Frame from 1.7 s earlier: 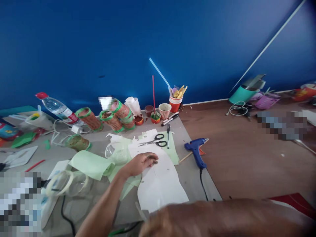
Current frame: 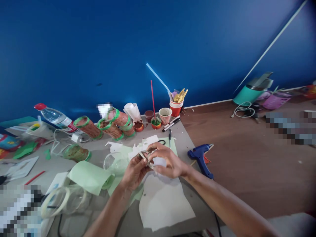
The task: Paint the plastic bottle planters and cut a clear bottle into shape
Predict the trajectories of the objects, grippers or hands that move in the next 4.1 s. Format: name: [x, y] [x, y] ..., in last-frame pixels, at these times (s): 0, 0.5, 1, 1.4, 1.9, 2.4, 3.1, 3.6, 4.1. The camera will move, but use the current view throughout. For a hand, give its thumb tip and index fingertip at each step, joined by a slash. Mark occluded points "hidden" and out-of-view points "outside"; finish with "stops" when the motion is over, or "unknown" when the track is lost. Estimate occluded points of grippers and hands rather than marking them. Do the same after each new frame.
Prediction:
strip of masking tape: [147, 160] [160, 171] [147, 156] [147, 154] [144, 154] [142, 155] [155, 162] [147, 155] [153, 151]
left hand: [148, 158]/[148, 156] [156, 172]/[162, 171] [149, 158]/[147, 156] [147, 156]/[141, 157] [145, 156]/[143, 154] [140, 153]/[136, 154] [152, 162]/[149, 160] [145, 155]/[141, 156] [142, 159]/[144, 158]
right hand: [154, 166]/[149, 164] [155, 149]/[149, 143] [153, 153]/[148, 153] [154, 153]/[150, 153] [152, 159]/[147, 158] [154, 160]/[152, 160] [154, 158]/[152, 155] [148, 157]/[148, 157] [155, 154]/[153, 150]

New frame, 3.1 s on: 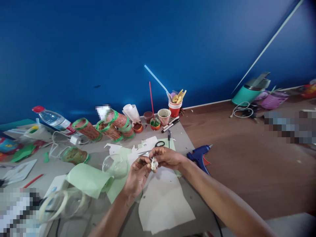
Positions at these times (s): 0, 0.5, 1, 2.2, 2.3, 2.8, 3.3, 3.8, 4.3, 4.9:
clear cut plastic bottle section: [116, 166] [116, 166] [116, 166] [116, 166] [116, 166] [126, 163] [138, 160] [145, 148] [146, 155] [133, 156]
strip of masking tape: [154, 164] [146, 157] [152, 153] [150, 152] [150, 152] hidden hidden hidden hidden hidden
left hand: [151, 164]/[148, 162] [144, 157]/[140, 158] [141, 161]/[143, 160] [147, 163]/[148, 163] [146, 164]/[148, 164] [116, 172]/[120, 170] [124, 166]/[130, 158] [147, 155]/[145, 142] [137, 153]/[148, 150] [122, 150]/[138, 150]
right hand: [153, 160]/[151, 157] [147, 159]/[147, 158] [153, 155]/[152, 151] [138, 180]/[128, 185] [147, 153]/[138, 152] [145, 143]/[142, 144] [140, 174]/[132, 146] [145, 151]/[144, 148] [153, 146]/[152, 137] [154, 148]/[152, 144]

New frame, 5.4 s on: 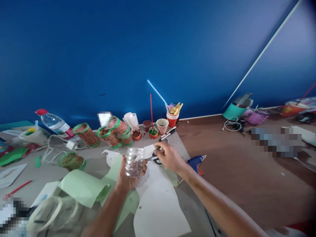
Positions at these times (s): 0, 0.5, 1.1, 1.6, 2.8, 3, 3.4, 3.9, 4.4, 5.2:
clear cut plastic bottle section: [135, 162] [141, 165] [143, 167] [143, 161] [143, 164] [144, 165] [145, 169] stops
red paintbrush: [152, 112] [152, 112] [156, 116] [167, 124] [177, 149] [177, 151] [180, 156] [183, 157] [184, 156] [182, 152]
left hand: [126, 155]/[140, 157] [129, 164]/[145, 157] [134, 167]/[144, 155] [138, 165]/[141, 152] [138, 164]/[143, 155] [138, 164]/[143, 156] [140, 164]/[144, 158] [141, 165]/[145, 158] [143, 164]/[145, 157] [142, 162]/[145, 157]
right hand: [156, 150]/[154, 146] [151, 117]/[155, 116] [153, 122]/[154, 124] [160, 127]/[158, 129] [172, 147]/[167, 148] [171, 150]/[167, 151] [168, 155]/[167, 154] [168, 155]/[167, 154] [166, 155]/[165, 155] [169, 150]/[169, 149]

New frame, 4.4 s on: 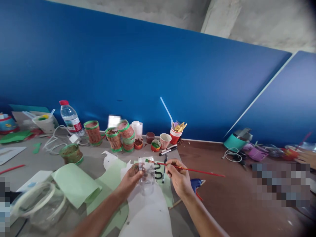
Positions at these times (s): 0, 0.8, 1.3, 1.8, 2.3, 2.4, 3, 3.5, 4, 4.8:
red paintbrush: [186, 169] [184, 164] [182, 162] [188, 163] [182, 162] [184, 162] [187, 163] [189, 165] [188, 166] [190, 172]
left hand: [143, 170]/[144, 165] [142, 167]/[144, 164] [138, 168]/[145, 165] [136, 168]/[146, 165] [137, 168]/[146, 167] [135, 167]/[145, 165] [137, 167]/[143, 170] [137, 167]/[143, 168] [138, 167]/[143, 166] [142, 168]/[141, 159]
right hand: [168, 164]/[167, 165] [171, 160]/[171, 161] [171, 160]/[172, 161] [174, 158]/[175, 159] [172, 160]/[172, 161] [172, 159]/[172, 160] [172, 160]/[172, 160] [172, 160]/[172, 161] [172, 161]/[172, 162] [168, 166]/[167, 167]

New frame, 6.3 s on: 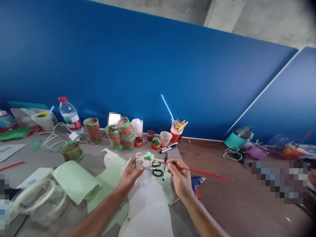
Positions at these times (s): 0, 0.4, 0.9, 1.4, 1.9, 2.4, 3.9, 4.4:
clear cut plastic bottle section: [145, 169] [145, 165] [144, 164] [141, 162] [139, 162] [138, 162] stops
red paintbrush: [190, 170] [189, 170] [191, 175] [193, 180] [191, 182] [190, 185] [190, 190] [191, 191]
left hand: [143, 166]/[141, 157] [144, 167]/[141, 156] [144, 167]/[140, 157] [142, 166]/[133, 155] stops
right hand: [168, 163]/[167, 165] [167, 164]/[165, 166] [167, 167]/[165, 169] [167, 169]/[164, 171] [165, 169]/[162, 171] [163, 172]/[160, 173] stops

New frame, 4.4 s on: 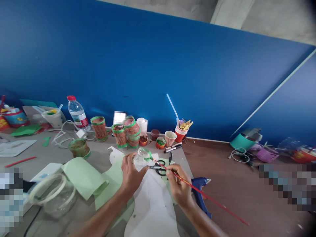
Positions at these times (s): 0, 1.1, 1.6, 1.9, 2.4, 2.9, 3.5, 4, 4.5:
clear cut plastic bottle section: [142, 159] [144, 160] [146, 163] [150, 169] [154, 165] [149, 161] stops
red paintbrush: [198, 191] [197, 198] [204, 193] [181, 195] [173, 195] [204, 205] [194, 189] [200, 183] [197, 183]
left hand: [144, 165]/[137, 154] [144, 165]/[138, 154] [141, 160]/[139, 153] [144, 162]/[148, 158] [151, 172]/[149, 156] [149, 165]/[150, 158] [150, 165]/[149, 159] [146, 162]/[146, 157] [149, 163]/[147, 157]
right hand: [169, 172]/[166, 172] [167, 174]/[163, 175] [179, 160]/[176, 156] [161, 168]/[159, 161] [161, 171]/[161, 163] [180, 171]/[169, 164] [171, 171]/[166, 173] [175, 164]/[172, 165] [171, 166]/[168, 167]

